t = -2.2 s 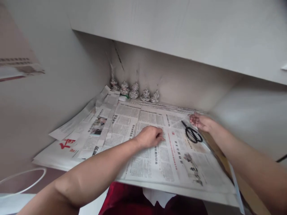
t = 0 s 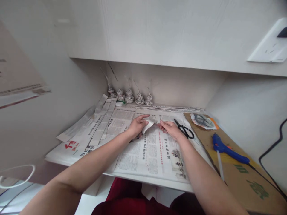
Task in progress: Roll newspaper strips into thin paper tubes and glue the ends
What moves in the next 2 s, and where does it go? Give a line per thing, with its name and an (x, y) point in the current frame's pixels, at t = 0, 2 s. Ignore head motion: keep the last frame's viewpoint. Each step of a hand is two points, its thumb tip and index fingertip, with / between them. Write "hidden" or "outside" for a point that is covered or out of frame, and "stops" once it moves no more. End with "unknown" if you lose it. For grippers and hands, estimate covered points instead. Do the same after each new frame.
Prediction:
long newspaper strip: (137, 137) (158, 158)
left hand: (150, 122)/(149, 116) (158, 124)/(158, 120)
right hand: (161, 121)/(158, 125) (201, 120)/(201, 121)

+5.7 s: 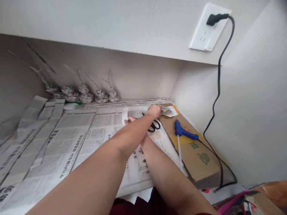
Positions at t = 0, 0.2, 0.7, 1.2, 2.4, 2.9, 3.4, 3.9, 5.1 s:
long newspaper strip: (125, 119) (124, 118) (123, 119) hidden (111, 164) (107, 167) stops
crumpled grey cloth: (166, 110) (165, 111) (164, 110) (159, 109) (159, 109) (159, 109) (154, 108) (162, 106) (165, 110)
left hand: (161, 112)/(159, 110) (159, 111)/(160, 110) (158, 111)/(160, 107) (141, 103)/(140, 107) (110, 118)/(111, 119) (116, 123)/(115, 125) (115, 122)/(114, 124) (118, 124)/(117, 126) (115, 122)/(115, 123)

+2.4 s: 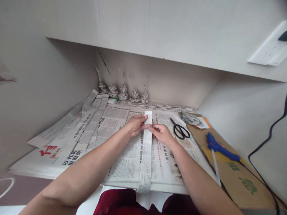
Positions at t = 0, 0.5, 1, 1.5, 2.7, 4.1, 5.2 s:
long newspaper strip: (147, 158) (144, 159) (144, 159) (143, 160) (142, 159) (144, 157) (153, 162)
crumpled grey cloth: (190, 118) (190, 118) (184, 116) (193, 115) (196, 120) stops
left hand: (148, 117)/(149, 118) (154, 122)/(153, 124) (153, 122)/(152, 123) (155, 124)/(153, 125) (153, 121)/(151, 122) (156, 123)/(159, 129) (164, 132)/(166, 132)
right hand: (150, 127)/(151, 132) (165, 118)/(162, 123) (184, 118)/(184, 112) (196, 112)/(195, 114) (158, 124)/(155, 124) (161, 119)/(159, 121) (164, 117)/(163, 121)

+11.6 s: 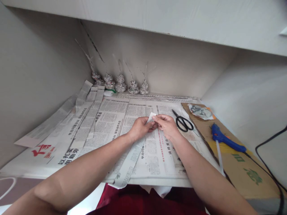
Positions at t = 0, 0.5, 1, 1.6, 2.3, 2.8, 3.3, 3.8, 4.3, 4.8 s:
left hand: (157, 123)/(156, 125) (157, 122)/(156, 126) (157, 123)/(156, 127) (158, 123)/(156, 126) (158, 123)/(157, 129) (159, 124)/(158, 129) (159, 125)/(159, 130) (161, 126)/(160, 132) (162, 127)/(161, 134) (162, 128)/(161, 134)

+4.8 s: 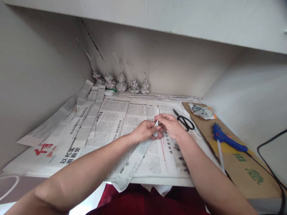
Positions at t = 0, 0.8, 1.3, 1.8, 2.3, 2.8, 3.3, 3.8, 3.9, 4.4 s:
long newspaper strip: (134, 161) (136, 161) (137, 161) (139, 158) (139, 158) (140, 156) (140, 155) (142, 154) stops

